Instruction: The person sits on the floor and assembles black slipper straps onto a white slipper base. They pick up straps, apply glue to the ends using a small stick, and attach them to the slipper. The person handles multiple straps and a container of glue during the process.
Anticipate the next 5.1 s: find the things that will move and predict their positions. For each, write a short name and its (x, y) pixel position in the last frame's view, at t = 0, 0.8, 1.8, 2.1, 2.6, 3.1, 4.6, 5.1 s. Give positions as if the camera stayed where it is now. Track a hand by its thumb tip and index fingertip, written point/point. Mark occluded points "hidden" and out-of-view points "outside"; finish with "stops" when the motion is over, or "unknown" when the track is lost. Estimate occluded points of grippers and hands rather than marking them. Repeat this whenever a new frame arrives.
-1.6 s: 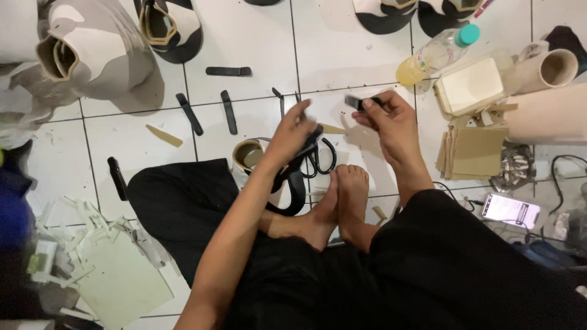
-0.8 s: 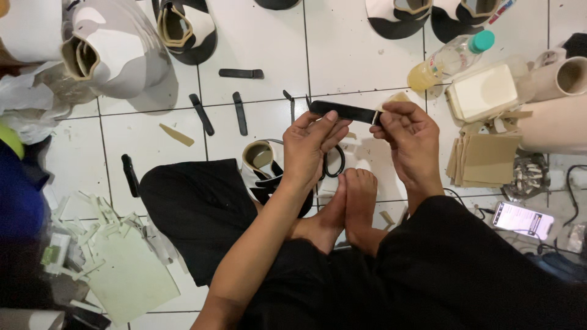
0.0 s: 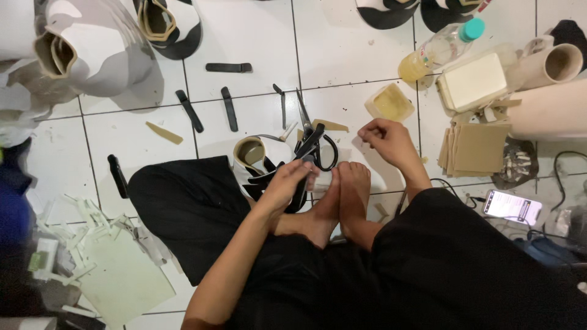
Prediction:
black slipper strap: (301, 183) (259, 161) (319, 141) (330, 137) (342, 123) (334, 130) (331, 166) (334, 163)
white glue applicator stick: (288, 132) (314, 112) (415, 117) (409, 128) (412, 129) (414, 132) (387, 138) (391, 135)
left hand: (311, 167)/(318, 173) (259, 146)/(265, 147) (330, 123)/(334, 122) (339, 120)/(347, 120) (341, 101)/(354, 97) (349, 114)/(354, 109) (361, 148)/(366, 146) (359, 145)/(365, 142)
right hand: (363, 142)/(362, 137) (321, 127)/(317, 113) (409, 126)/(413, 120) (409, 137)/(413, 130) (409, 137)/(414, 132) (414, 140)/(418, 134) (378, 147)/(378, 136) (383, 145)/(383, 135)

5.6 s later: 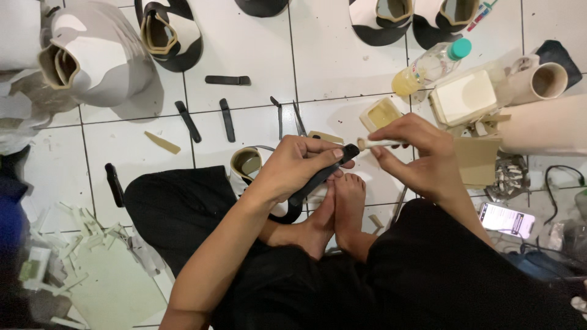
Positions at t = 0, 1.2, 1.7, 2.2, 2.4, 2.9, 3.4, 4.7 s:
black slipper strap: (322, 175) (320, 177) (320, 178) (322, 173) (316, 163) (319, 132) (332, 135) (332, 135)
white glue applicator stick: (379, 143) (365, 154) (366, 155) (378, 147) (435, 117) (340, 195) (348, 192) (350, 174)
left hand: (344, 159)/(350, 155) (343, 163)/(355, 158) (343, 163)/(353, 157) (335, 164)/(346, 156) (326, 151)/(337, 147) (311, 111)/(312, 109) (333, 150)/(337, 141) (329, 157)/(334, 152)
right hand: (369, 156)/(368, 145) (358, 165)/(355, 155) (362, 161)/(359, 153) (372, 154)/(372, 145) (417, 125)/(423, 115) (332, 212)/(325, 203) (339, 209)/(335, 199) (343, 178)/(341, 176)

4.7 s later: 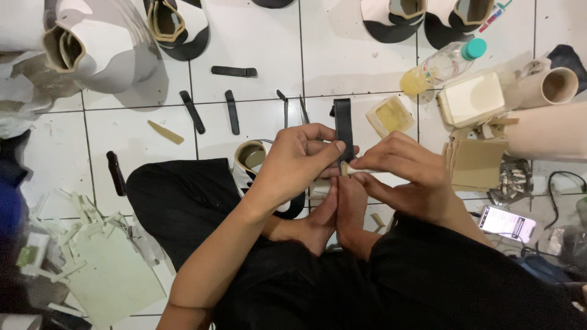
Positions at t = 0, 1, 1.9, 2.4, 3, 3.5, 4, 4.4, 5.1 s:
black slipper strap: (344, 130) (334, 127) (291, 48) stops
white glue applicator stick: (361, 170) (367, 168) (406, 144) (412, 136) (405, 135) (367, 184) (347, 196) (347, 208) (339, 193)
black slipper strap: hidden hidden (309, 149) (309, 149) (306, 160) (319, 128) (319, 135) (314, 141) (314, 144)
left hand: (340, 152)/(344, 148) (333, 142)/(337, 137) (283, 60)/(285, 48) (279, 119)/(280, 124) (315, 164)/(313, 157) (325, 143)/(319, 107) (320, 138)/(326, 108) (310, 128)/(325, 116) (313, 132)/(324, 125)
right hand: (354, 174)/(353, 172) (361, 173)/(359, 170) (396, 152)/(396, 145) (404, 140)/(405, 134) (395, 141)/(397, 132) (367, 199)/(357, 192) (340, 214)/(336, 206) (342, 219)/(337, 216) (335, 209)/(328, 202)

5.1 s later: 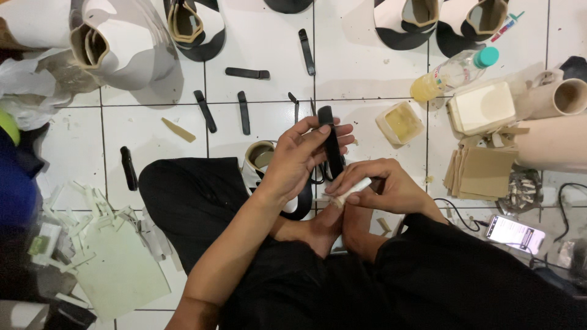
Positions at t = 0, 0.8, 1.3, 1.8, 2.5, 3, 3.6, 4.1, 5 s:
white glue applicator stick: (352, 192) (379, 171) (392, 167) (409, 161) (420, 152) (430, 154) (425, 157) (423, 158) (418, 159)
black slipper strap: (331, 142) (310, 156) (314, 171) (302, 153) (285, 115) stops
black slipper strap: hidden hidden hidden hidden (310, 139) (321, 148) (323, 141) stops
left hand: (328, 131)/(339, 125) (318, 134)/(323, 139) (304, 139)/(341, 152) (301, 127)/(319, 127) (320, 159)/(310, 156) (317, 133)/(335, 128) (319, 130)/(338, 114) stops
right hand: (347, 207)/(341, 201) (380, 185)/(370, 177) (394, 178)/(383, 170) (414, 170)/(402, 161) (425, 159)/(414, 151) (435, 165)/(424, 154) (427, 167)/(419, 159) (425, 168)/(417, 159) (421, 169)/(412, 161)

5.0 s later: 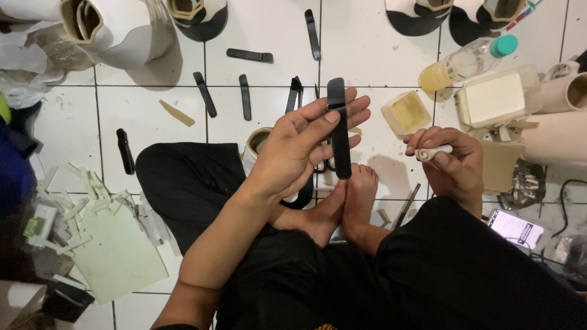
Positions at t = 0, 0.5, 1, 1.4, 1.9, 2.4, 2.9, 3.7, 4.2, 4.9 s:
white glue applicator stick: (434, 152) (430, 156) (430, 155) (406, 158) (390, 167) (395, 141) (390, 155) (375, 153) (380, 150) (414, 124)
black slipper strap: (339, 128) (341, 149) (341, 139) (331, 189) (340, 177) (340, 170) (336, 175) (333, 184) (333, 182) (331, 179)
left hand: (337, 120)/(355, 99) (345, 128)/(365, 128) (341, 122)/(362, 122) (357, 158)/(373, 164) (355, 152)/(355, 162) (367, 162)/(370, 158) (357, 164)/(359, 156) (358, 168)/(361, 159) (356, 169)/(361, 161) (352, 167)/(353, 158)
right hand: (437, 163)/(427, 153) (432, 167)/(422, 156) (430, 165)/(421, 157) (409, 171)/(394, 160) (390, 181)/(380, 171) (390, 150)/(386, 137) (373, 163)/(375, 151) (366, 159)/(366, 151) (370, 160)/(368, 149) (398, 139)/(399, 129)

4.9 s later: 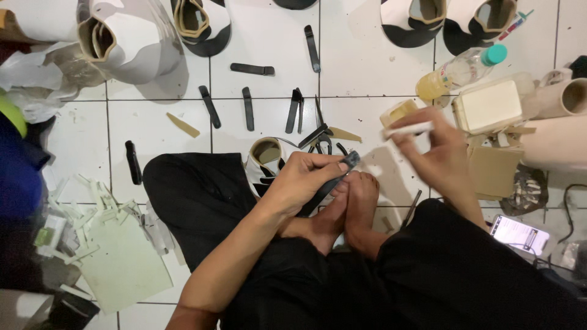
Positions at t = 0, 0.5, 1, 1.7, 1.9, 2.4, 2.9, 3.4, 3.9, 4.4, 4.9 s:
white glue applicator stick: (408, 130) (412, 120) (432, 119) (450, 132) (418, 143) (385, 145) (382, 150) (405, 131) (427, 145) (392, 171) (378, 160)
black slipper strap: (330, 184) (315, 178) (322, 165) (332, 164) (337, 164) (338, 172) (337, 173) (336, 171) (340, 126) (360, 127) (351, 131)
left hand: (349, 172)/(351, 163) (332, 167)/(333, 161) (337, 155)/(338, 148) (349, 155)/(348, 150) (355, 160)/(354, 154) (359, 168)/(360, 159) (356, 171)/(358, 161) (350, 168)/(350, 157) (338, 107)/(336, 106) (359, 125)/(356, 118) (354, 137)/(354, 136)
right hand: (393, 145)/(395, 135) (412, 128)/(411, 122) (424, 130)/(427, 124) (440, 137)/(444, 134) (399, 154)/(409, 140) (373, 157)/(374, 147) (370, 163)/(369, 153) (395, 142)/(398, 134) (413, 154)/(413, 145) (382, 189)/(377, 179) (369, 171)/(367, 160)

